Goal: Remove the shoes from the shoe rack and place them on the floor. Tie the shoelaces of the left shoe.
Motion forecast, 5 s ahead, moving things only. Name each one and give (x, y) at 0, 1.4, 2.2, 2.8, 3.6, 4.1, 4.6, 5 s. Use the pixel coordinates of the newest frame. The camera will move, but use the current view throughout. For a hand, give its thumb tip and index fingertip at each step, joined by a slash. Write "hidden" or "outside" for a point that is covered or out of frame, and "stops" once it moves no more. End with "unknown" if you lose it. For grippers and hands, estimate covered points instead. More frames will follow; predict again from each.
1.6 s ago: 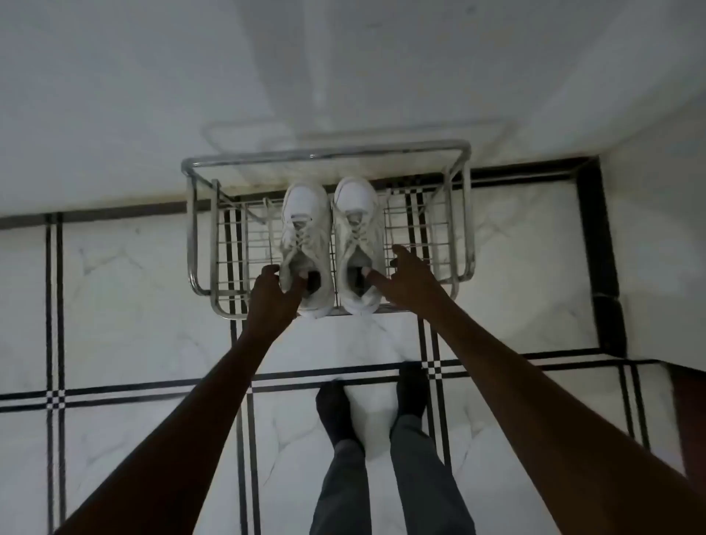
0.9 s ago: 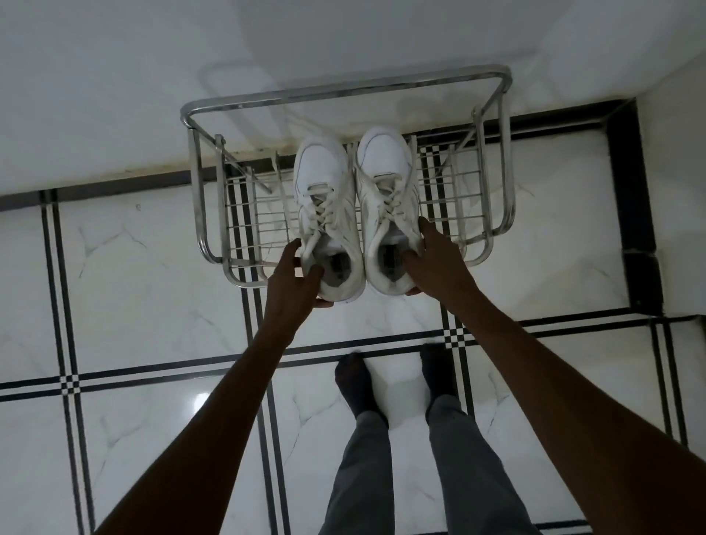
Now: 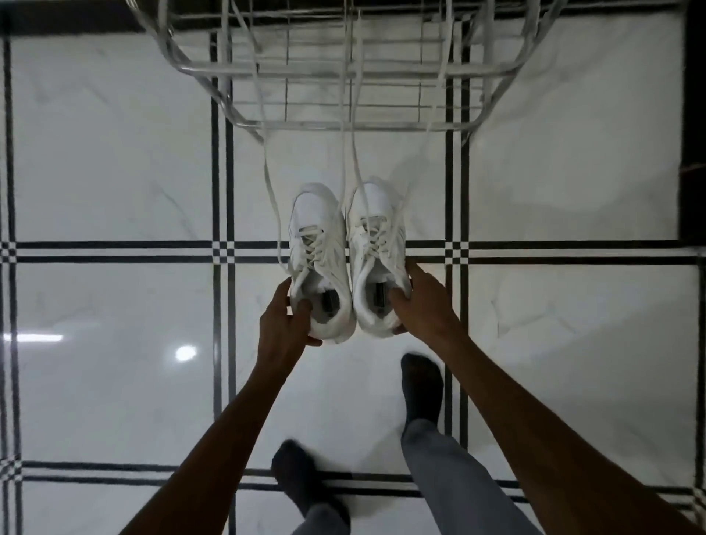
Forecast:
white sneaker: (321, 263) (325, 289) (318, 286) (314, 296) (315, 294) (319, 283) stops
white sneaker: (377, 259) (386, 272) stops
left hand: (303, 300)/(298, 279) (311, 286)/(308, 289) (299, 278)/(297, 281) (286, 254)/(299, 254) (291, 260)/(292, 241) (256, 263)/(252, 262) (298, 280)/(303, 268) (289, 287)/(296, 281)
right hand: (393, 287)/(397, 264) (336, 275)/(334, 276) (325, 265)/(329, 266) (310, 265)/(301, 269) (306, 267)/(304, 264) (339, 250)/(347, 249) (333, 279)/(329, 267) (338, 270)/(338, 269)

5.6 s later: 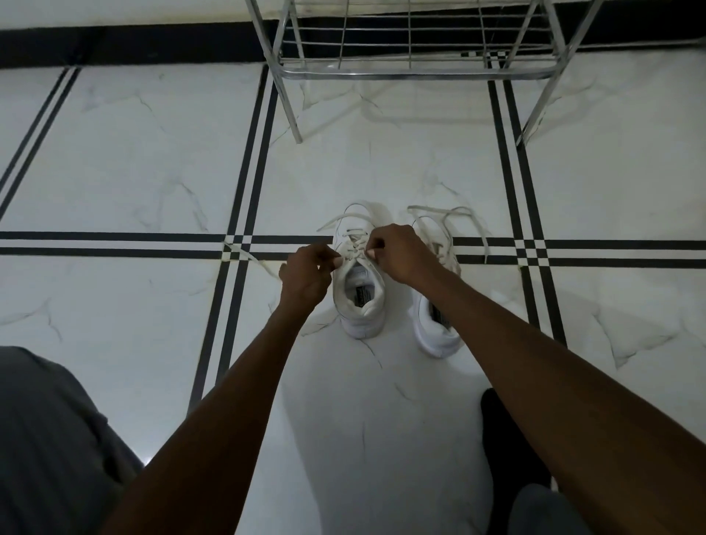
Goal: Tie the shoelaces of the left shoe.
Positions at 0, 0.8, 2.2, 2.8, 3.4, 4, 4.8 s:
left hand: (339, 260)/(340, 262) (318, 266)/(323, 266) (333, 254)/(330, 270) (329, 221)/(341, 225) (339, 230)/(350, 213) (339, 240)/(317, 199) (349, 237)/(341, 205)
right hand: (374, 252)/(372, 257) (393, 256)/(381, 258) (378, 249)/(389, 261) (364, 217)/(351, 202) (351, 232)/(352, 231) (351, 228)/(351, 226) (351, 228)/(363, 229)

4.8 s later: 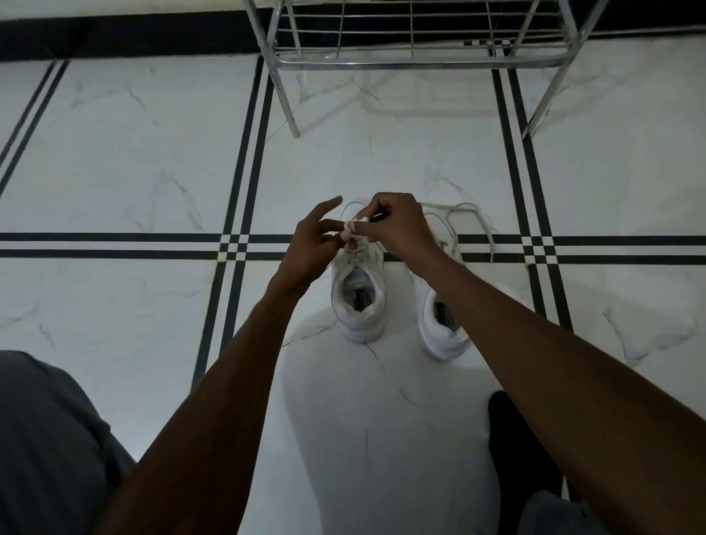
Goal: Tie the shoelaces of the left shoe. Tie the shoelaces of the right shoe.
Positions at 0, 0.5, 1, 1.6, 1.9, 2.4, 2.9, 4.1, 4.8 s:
white sneaker: (359, 276) (360, 271) (357, 273) (358, 273) (359, 273) (359, 273) (323, 269) stops
white sneaker: (438, 292) (438, 292) (438, 292) (438, 292) (438, 292) (438, 292) (438, 292) (458, 289) (440, 281)
left hand: (349, 236)/(341, 203) (300, 265)/(311, 261) (293, 271)/(298, 267) (324, 264)/(330, 241) (333, 257)/(334, 256) (332, 262)/(330, 262) (288, 234)/(307, 250) (442, 267)/(428, 269) (399, 246)/(397, 253)
right hand: (352, 227)/(365, 228) (403, 243)/(426, 237) (412, 248)/(427, 236) (372, 253)/(365, 238) (379, 256)/(382, 262) (386, 255)/(393, 261) (343, 273)/(339, 264) (447, 264)/(451, 265) (442, 247)/(445, 247)

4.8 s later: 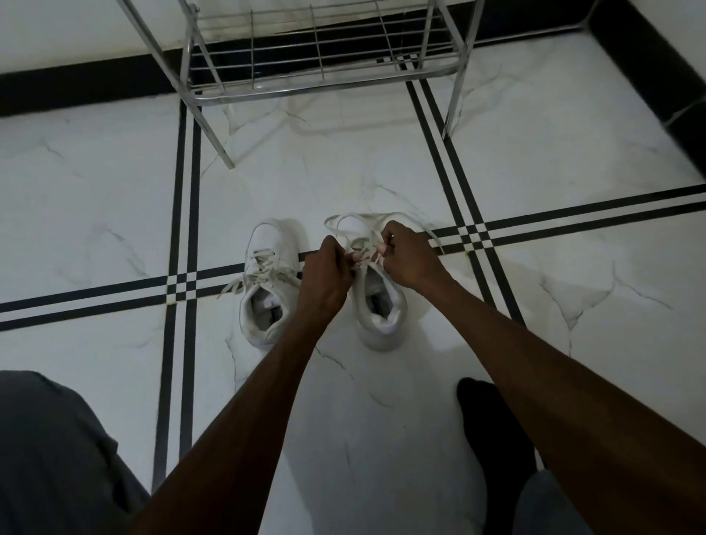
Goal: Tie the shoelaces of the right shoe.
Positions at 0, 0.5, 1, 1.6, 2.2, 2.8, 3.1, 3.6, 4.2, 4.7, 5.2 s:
left hand: (344, 256)/(342, 263) (342, 215)/(350, 231) (340, 212)/(362, 242) (346, 240)/(344, 239) (262, 254)/(255, 262) (350, 270)/(354, 264) (343, 277)/(348, 274) (323, 281)/(331, 273) (330, 279)/(343, 275) (337, 282)/(338, 281) (336, 273)/(334, 273)
right hand: (384, 249)/(386, 249) (366, 233)/(366, 230) (347, 238)/(364, 249) (366, 233)/(370, 223) (414, 256)/(425, 265) (383, 263)/(387, 262) (387, 261)/(388, 262) (405, 271)/(396, 264) (388, 263)/(385, 264) (393, 266)/(393, 264) (386, 265)/(390, 267)

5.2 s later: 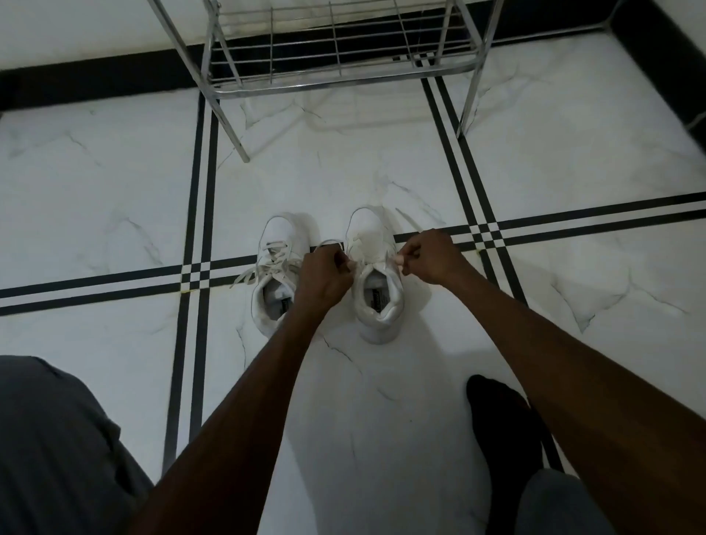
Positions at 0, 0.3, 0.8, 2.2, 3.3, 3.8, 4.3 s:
left hand: (347, 267)/(344, 266) (334, 228)/(345, 250) (347, 210)/(357, 224) (350, 250)/(346, 225) (364, 243)/(365, 236) (344, 259)/(339, 254) (315, 277)/(323, 269)
right hand: (396, 261)/(400, 263) (392, 208)/(389, 232) (384, 222)/(371, 206) (370, 241)/(369, 237) (374, 240)/(384, 236) (419, 247)/(435, 250) (431, 259)/(455, 255)

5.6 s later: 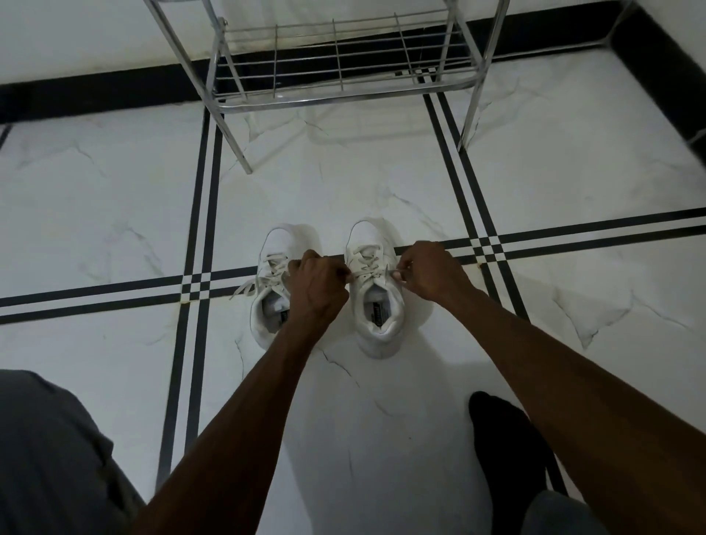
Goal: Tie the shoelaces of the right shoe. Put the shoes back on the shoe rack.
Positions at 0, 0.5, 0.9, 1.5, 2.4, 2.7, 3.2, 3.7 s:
white sneaker: (276, 288) (276, 288) (274, 297) (302, 281) outside hidden outside outside
white sneaker: (374, 288) (354, 284) (345, 283) (355, 267) (430, 55) outside outside outside
left hand: (342, 277)/(346, 276) (267, 260)/(249, 260) (287, 294)/(280, 288) (305, 299)/(290, 289) (314, 100)/(292, 86) outside outside outside
right hand: (392, 274)/(402, 275) (358, 305)/(365, 301) (351, 306)/(360, 289) (363, 277)/(373, 265) (465, 89)/(458, 73) outside outside outside

